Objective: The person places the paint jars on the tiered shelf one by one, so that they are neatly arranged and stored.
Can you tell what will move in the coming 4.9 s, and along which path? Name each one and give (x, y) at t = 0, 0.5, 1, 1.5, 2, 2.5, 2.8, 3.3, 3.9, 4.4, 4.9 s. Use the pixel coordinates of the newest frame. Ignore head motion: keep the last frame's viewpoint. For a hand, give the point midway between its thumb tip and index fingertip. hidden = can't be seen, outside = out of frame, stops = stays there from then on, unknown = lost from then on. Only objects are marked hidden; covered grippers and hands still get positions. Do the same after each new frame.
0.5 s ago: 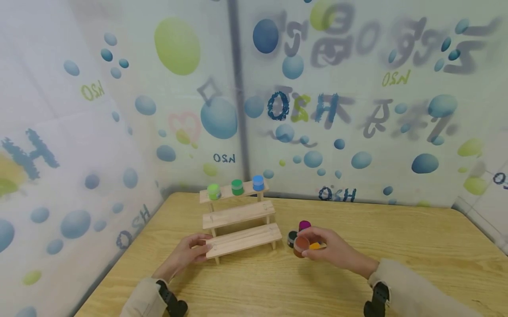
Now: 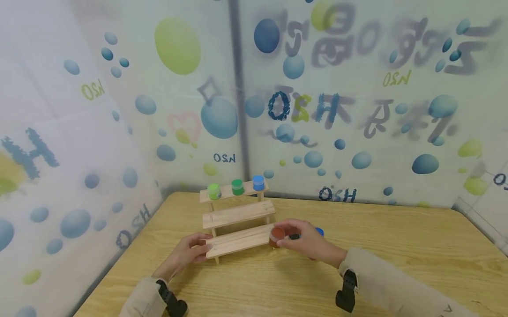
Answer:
brown paint jar: (277, 236) (254, 222) (236, 213) (225, 213) (220, 214) stops
right hand: (271, 234) (248, 221) (230, 212) (218, 212) (214, 214) (213, 214) (213, 214) (212, 215) (224, 213) (239, 219) (277, 225)

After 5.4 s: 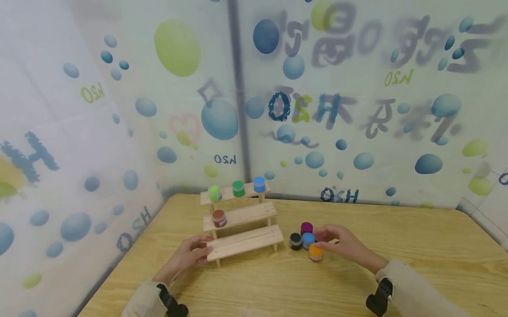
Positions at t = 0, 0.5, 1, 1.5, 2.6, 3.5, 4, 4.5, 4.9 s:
orange paint jar: (316, 252) (316, 252) (315, 252) (316, 252) (320, 254) (316, 243) (294, 227) (267, 222) (256, 215)
right hand: (310, 240) (316, 246) (310, 249) (310, 250) (310, 253) (308, 242) (284, 228) (260, 221) (247, 214)

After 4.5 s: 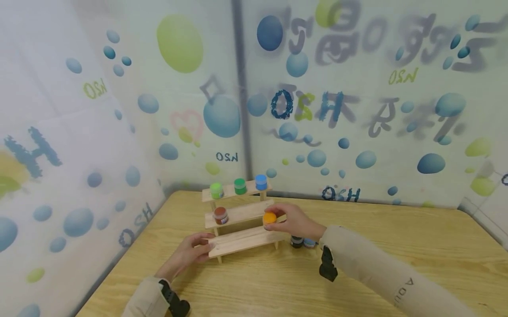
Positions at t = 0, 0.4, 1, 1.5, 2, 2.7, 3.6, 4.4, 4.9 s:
orange paint jar: (269, 220) (258, 213) (247, 209) stops
right hand: (262, 219) (249, 212) (239, 206) (237, 206) (237, 207) (237, 208) (263, 217) (312, 226) (321, 229)

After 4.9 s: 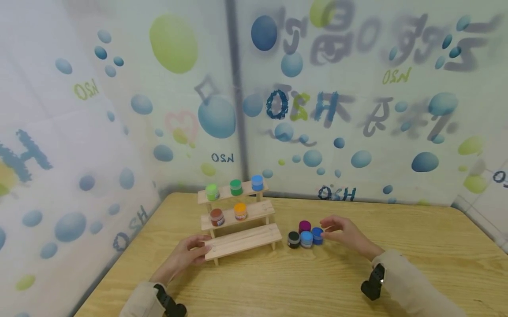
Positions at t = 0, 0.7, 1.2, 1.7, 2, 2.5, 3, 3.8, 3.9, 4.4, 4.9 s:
dark blue paint jar: (317, 235) (318, 234) (318, 234) (319, 235) (320, 236) (325, 234) (325, 226) (289, 212) (285, 210) (269, 205) (265, 204)
right hand: (317, 229) (311, 232) (310, 235) (310, 235) (311, 236) (317, 234) (317, 226) (282, 213) (278, 211) (263, 206) (258, 204)

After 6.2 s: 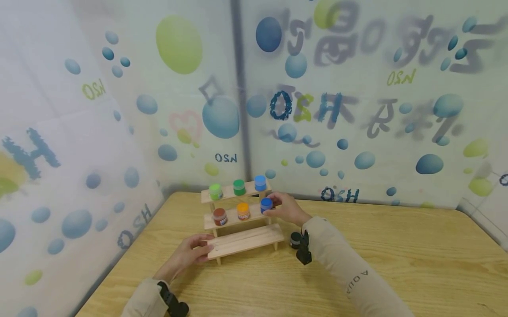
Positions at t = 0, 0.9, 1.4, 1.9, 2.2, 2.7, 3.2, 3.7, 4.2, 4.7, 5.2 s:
purple paint jar: (307, 228) (307, 228) (307, 228) (307, 228) (307, 228) (307, 226) (308, 226) (313, 225) (319, 228) stops
right hand: (260, 207) (264, 207) (282, 208) (299, 216) (303, 218) (301, 222) (300, 225) (305, 224) (311, 224) stops

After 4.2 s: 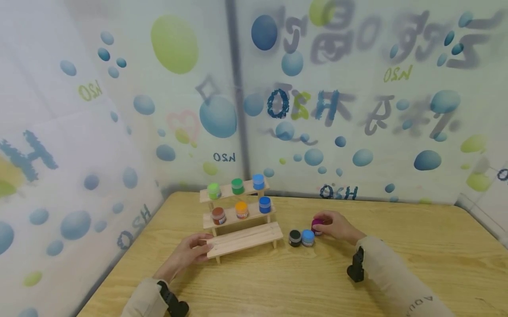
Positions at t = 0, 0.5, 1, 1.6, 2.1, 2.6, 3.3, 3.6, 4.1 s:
purple paint jar: (317, 225) (318, 226) (316, 226) (311, 217) (286, 228) (256, 237) (229, 240) (226, 240) (224, 241)
right hand: (309, 222) (310, 226) (309, 225) (304, 217) (280, 227) (248, 238) (221, 242) (217, 241) (217, 243)

